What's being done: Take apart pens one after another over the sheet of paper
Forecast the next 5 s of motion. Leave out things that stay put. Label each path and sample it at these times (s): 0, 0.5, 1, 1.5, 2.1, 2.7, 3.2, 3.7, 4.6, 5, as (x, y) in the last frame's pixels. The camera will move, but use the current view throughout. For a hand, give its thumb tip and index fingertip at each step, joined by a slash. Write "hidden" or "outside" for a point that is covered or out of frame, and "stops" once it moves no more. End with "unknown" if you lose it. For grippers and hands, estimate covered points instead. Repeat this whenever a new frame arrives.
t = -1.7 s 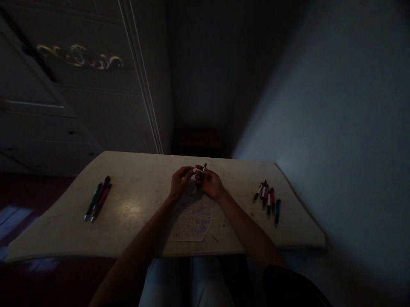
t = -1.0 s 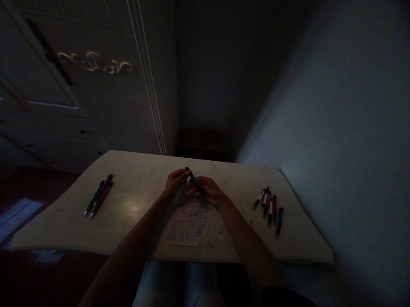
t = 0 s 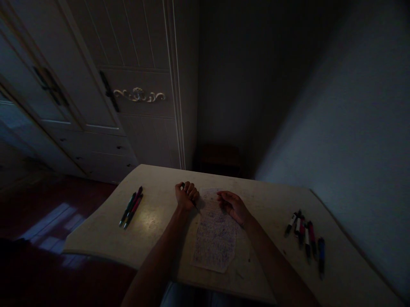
green pen (barrel): (189, 197) (189, 190) (204, 189) (207, 187) (206, 187) (206, 188) (200, 186) (199, 186) (196, 183) (209, 188)
left hand: (184, 180)/(185, 192) (183, 180)/(186, 185) (204, 184)/(199, 182) (205, 189)/(203, 182) (214, 193)/(211, 189) (215, 190)/(210, 193) (208, 186)/(205, 190) (205, 184)/(203, 189) (201, 180)/(198, 185) (217, 193)/(215, 190)
right hand: (223, 194)/(220, 194) (220, 196)/(219, 195) (212, 202)/(209, 197) (217, 197)/(215, 200) (219, 197)/(216, 202) (219, 199)/(219, 197) (226, 198)/(223, 199) (222, 201)/(220, 199) (222, 201)/(219, 199) (221, 199)/(218, 193)

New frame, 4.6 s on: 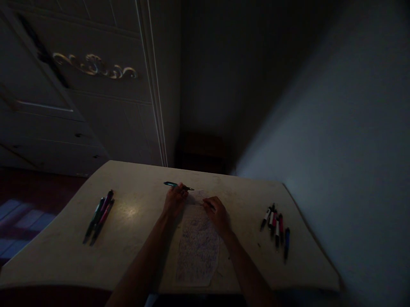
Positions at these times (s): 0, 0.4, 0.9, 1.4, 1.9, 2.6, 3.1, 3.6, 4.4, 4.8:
green pen (barrel): (177, 186) (192, 191) (192, 193) (193, 193) (193, 193) (196, 194) (198, 193) (195, 196) (172, 192) (173, 188)
left hand: (183, 183)/(181, 187) (201, 197)/(198, 193) (202, 198)/(198, 193) (203, 198)/(199, 194) (203, 199)/(199, 187) (205, 198)/(201, 193) (198, 195)/(196, 184) (194, 198)/(192, 189) (169, 191)/(166, 190) (169, 188)/(165, 187)
right hand: (205, 203)/(202, 201) (204, 202)/(201, 195) (207, 203)/(201, 201) (207, 201)/(203, 200) (209, 200)/(204, 201) (207, 202)/(204, 203) (205, 203)/(203, 204) (202, 207)/(201, 209) (214, 190)/(216, 183) (215, 189)/(216, 183)

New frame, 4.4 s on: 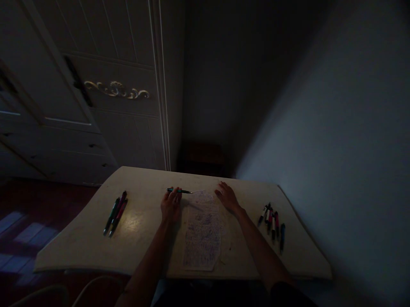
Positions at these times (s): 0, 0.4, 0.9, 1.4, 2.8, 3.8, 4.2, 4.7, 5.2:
green pen (barrel): (179, 191) (179, 188) (181, 187) (192, 191) (203, 195) (203, 193) (203, 197) (202, 192) (201, 191)
left hand: (176, 190)/(173, 190) (176, 188)/(172, 187) (177, 188)/(175, 189) (185, 189)/(181, 193) (196, 194)/(194, 201) (197, 196)/(194, 192) (195, 195)/(194, 205) (196, 193)/(193, 193) (194, 193)/(192, 197)
right hand: (215, 190)/(216, 185) (216, 190)/(217, 185) (216, 188)/(217, 185) (212, 189)/(209, 187) (215, 189)/(215, 200) (218, 186)/(216, 199) (217, 187)/(215, 200) (216, 187)/(214, 196) (212, 190)/(211, 189)

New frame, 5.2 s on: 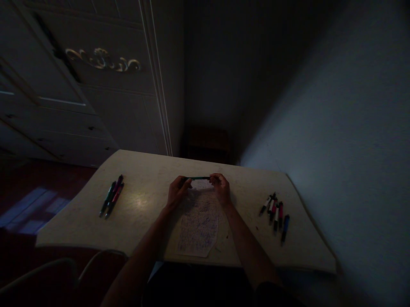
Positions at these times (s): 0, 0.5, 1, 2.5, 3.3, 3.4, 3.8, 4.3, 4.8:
green pen (barrel): (199, 178) (196, 178) (196, 180) (197, 186) stops
left hand: (190, 180)/(189, 184) (184, 176)/(185, 184) (189, 180)/(184, 171) (196, 189)/(199, 187) (197, 190)/(199, 189) (197, 190)/(199, 191) (195, 189)/(195, 194) (198, 189)/(200, 188) (198, 189)/(196, 187)
right hand: (211, 178)/(210, 177) (210, 178)/(208, 177) (207, 181)/(207, 178) (204, 182)/(204, 184) (204, 181)/(207, 190) (204, 182)/(207, 191) (202, 185)/(202, 190) (205, 182)/(207, 187) (206, 183)/(206, 180)

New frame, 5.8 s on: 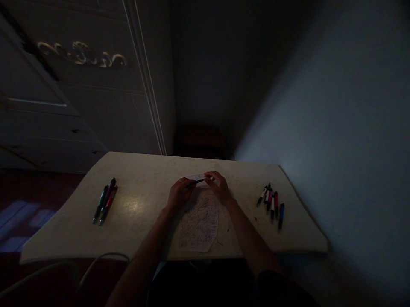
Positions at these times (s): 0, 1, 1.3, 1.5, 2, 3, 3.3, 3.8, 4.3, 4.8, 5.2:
green pen (barrel): (196, 182) (194, 182) (196, 182) (196, 183) (196, 185) (193, 179) (191, 179) (190, 178) (189, 181) (186, 180) (184, 180)
thin ink refill: hidden hidden hidden hidden hidden hidden (204, 177) (204, 179) (202, 185) stops
left hand: (194, 185)/(196, 183) (195, 185)/(197, 182) (194, 187)/(197, 182) (194, 187)/(198, 182) (194, 186)/(197, 181) (187, 178)/(186, 175) (188, 178)/(186, 176) (187, 179)/(184, 173) (187, 179)/(182, 172) (182, 176)/(179, 170) (180, 174)/(177, 170)
right hand: (205, 178)/(204, 177) (214, 180)/(211, 178) (215, 176)/(213, 173) (209, 177)/(207, 175) (201, 182)/(200, 184) (210, 176)/(210, 177) (216, 174)/(215, 174) (217, 177)/(215, 178) (215, 180)/(215, 180) (218, 177)/(218, 176) (218, 178)/(219, 177)

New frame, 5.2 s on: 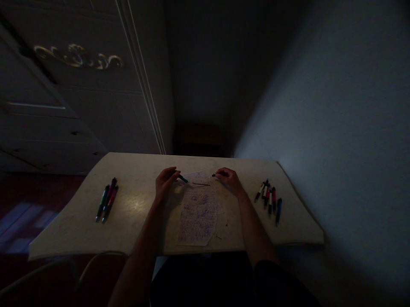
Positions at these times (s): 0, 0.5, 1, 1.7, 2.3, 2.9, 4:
black pen grip section: (217, 175) (216, 178) (216, 175) (227, 171) (225, 172) (225, 171) (222, 172)
left hand: (178, 173)/(176, 169) (178, 172)/(175, 170) (183, 179)/(183, 175) (184, 180)/(185, 176) (184, 179)/(184, 176) (165, 191)/(166, 189) (167, 195)/(171, 193)
right hand: (216, 175)/(217, 174) (214, 177)/(214, 177) (215, 175)/(215, 173) (224, 172)/(223, 169) (221, 173)/(219, 172) (217, 173)/(219, 169) (222, 180)/(227, 171)

